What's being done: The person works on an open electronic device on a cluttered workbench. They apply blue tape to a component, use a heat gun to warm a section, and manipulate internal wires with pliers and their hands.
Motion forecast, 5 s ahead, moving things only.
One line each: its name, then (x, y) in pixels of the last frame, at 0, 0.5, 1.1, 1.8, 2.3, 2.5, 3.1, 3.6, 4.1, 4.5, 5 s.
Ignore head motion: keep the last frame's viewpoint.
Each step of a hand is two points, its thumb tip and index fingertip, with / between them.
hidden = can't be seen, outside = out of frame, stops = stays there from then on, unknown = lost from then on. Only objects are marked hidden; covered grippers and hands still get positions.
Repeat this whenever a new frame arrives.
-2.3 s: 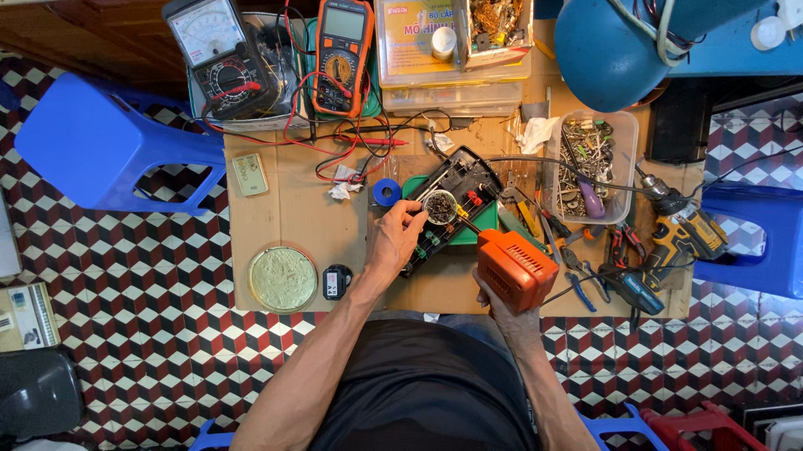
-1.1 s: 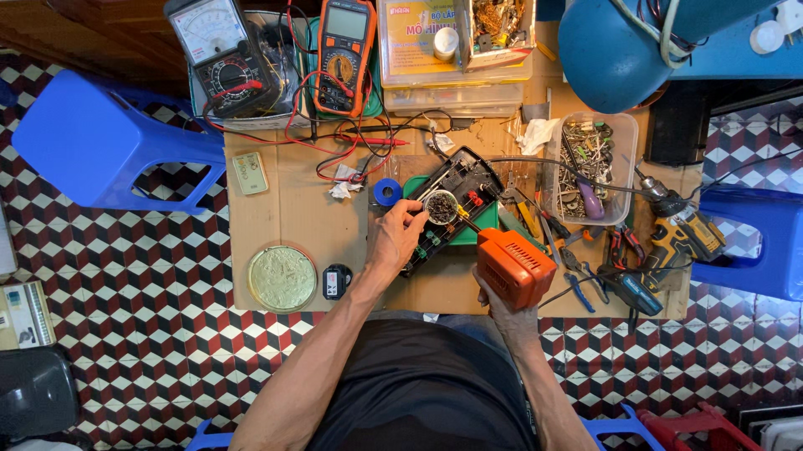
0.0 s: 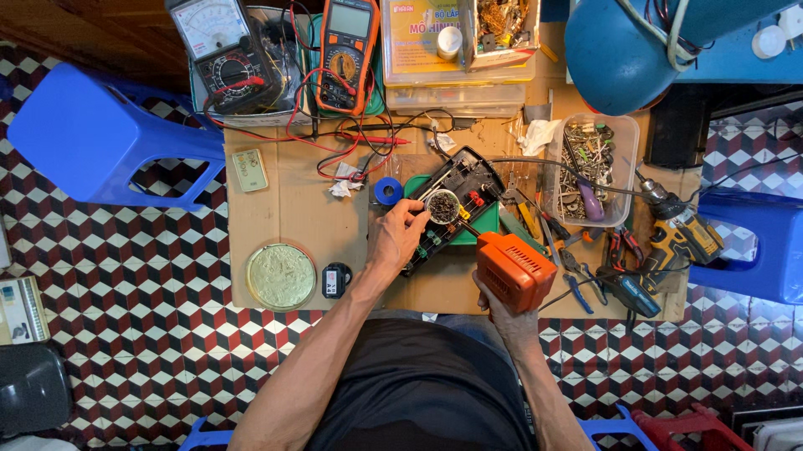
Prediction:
orange soldering gun: (514, 271) (516, 270) (516, 257) (516, 264) (515, 264) (515, 263) (514, 257) (516, 261) (532, 274) (550, 267) (534, 266)
left hand: (426, 213)/(421, 206) (426, 214)/(420, 207) (426, 215)/(420, 209) (424, 213)/(417, 211) (419, 200)/(418, 194) (419, 206)/(417, 200) (414, 211)/(413, 206) (414, 211)/(413, 206) (434, 189)/(432, 186) (466, 188)/(461, 185) (458, 194)/(454, 193)
right hand: (473, 279)/(493, 250) (473, 277)/(501, 246) (477, 268)/(478, 259) (476, 276)/(477, 264) (476, 278)/(477, 266) (477, 276)/(477, 265) (474, 265)/(474, 261) (477, 269)/(479, 266) (490, 278)/(493, 267) (507, 269)/(509, 263) (497, 269)/(499, 263)

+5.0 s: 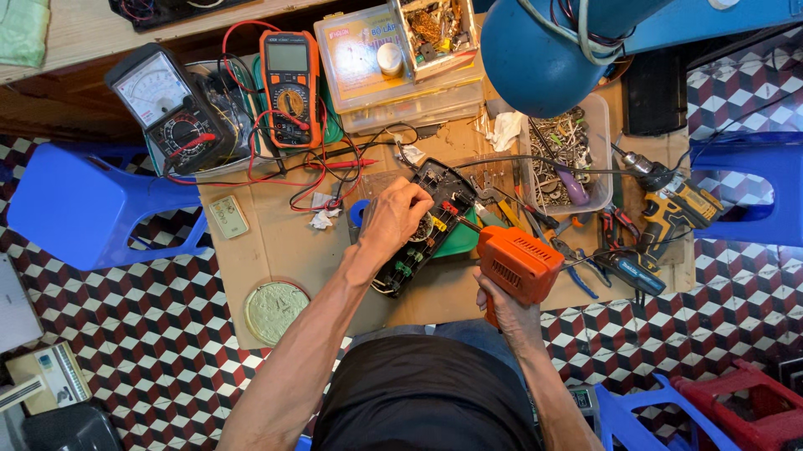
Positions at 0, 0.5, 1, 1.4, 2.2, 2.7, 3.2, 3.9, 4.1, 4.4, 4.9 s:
left hand: (429, 204)/(426, 203) (431, 205)/(427, 204) (432, 204)/(427, 204) (434, 205)/(429, 205) (437, 205)/(432, 207) (436, 205)/(432, 208) (441, 204)/(435, 206) (435, 202)/(431, 202) (426, 198)/(422, 197) (404, 198)/(400, 197) (386, 208)/(382, 208)

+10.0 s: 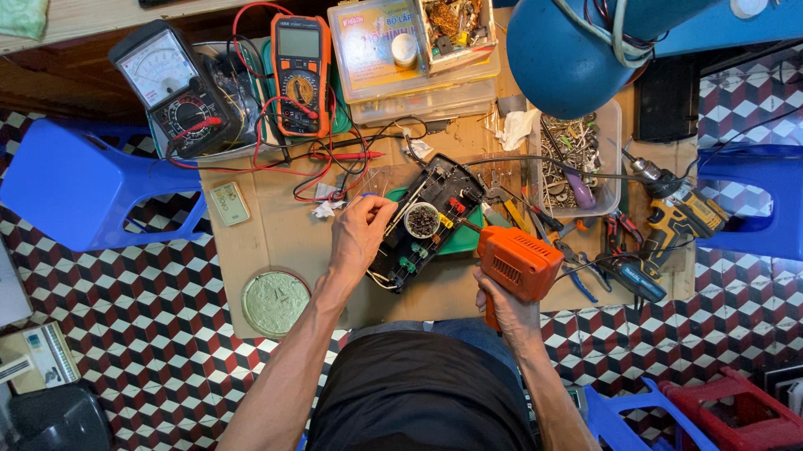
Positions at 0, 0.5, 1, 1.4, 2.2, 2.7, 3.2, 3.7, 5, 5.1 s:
orange soldering gun: (517, 264) (535, 270) (578, 302) (589, 278) (597, 206) (600, 196) (587, 202) stops
open black electronic device: (424, 222) (424, 222) (424, 222) (424, 222) (424, 222) (424, 222) (421, 229) (415, 239) (425, 242) (425, 239)
left hand: (393, 206)/(388, 208) (390, 204)/(385, 206) (356, 211)/(351, 206) (332, 223)/(332, 210) (442, 308)/(426, 289) (448, 291)/(430, 272) (437, 238)/(421, 216) (411, 302)/(345, 261) (405, 295)/(354, 236) (407, 293)/(360, 234)
right hand: (479, 274)/(482, 267) (493, 276)/(495, 268) (560, 308)/(590, 296) (604, 300)/(642, 289) (624, 231)/(649, 203) (626, 228)/(658, 200) (505, 240)/(511, 223) (475, 207)/(473, 194) (505, 218)/(504, 207) (507, 212)/(504, 198)

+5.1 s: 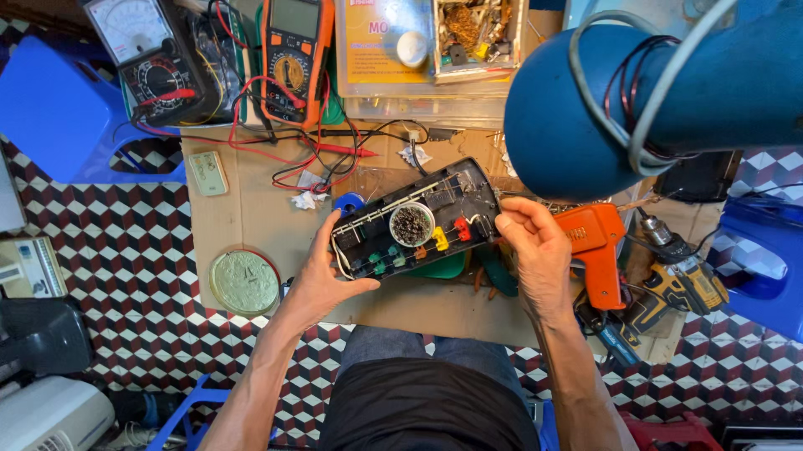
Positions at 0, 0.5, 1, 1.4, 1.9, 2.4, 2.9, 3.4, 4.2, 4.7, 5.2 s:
open black electronic device: (414, 222) (431, 201) (422, 208) (439, 208) (423, 221) (425, 225) (422, 225) (413, 220) (410, 225) stops
small white cup of screws: (412, 223) (412, 223) (419, 211) (361, 26) (354, 49) stops
left hand: (374, 282)/(338, 207) (407, 265)/(351, 192) (434, 231)/(427, 175) (379, 35)/outside (458, 179)/(458, 169) (483, 196)/(486, 186) (475, 201)/(475, 194) (428, 227)/(428, 214) (448, 243)/(448, 223) (449, 238)/(449, 230) (448, 232)/(445, 227)
right hand: (503, 219)/(504, 202) (525, 188)/(513, 173) (515, 193)/(509, 172) (540, 191)/(537, 170) (543, 182)/(528, 180) (539, 180)/(524, 181) (529, 185)/(520, 175) (495, 227)/(494, 208) (463, 242)/(466, 229) stops

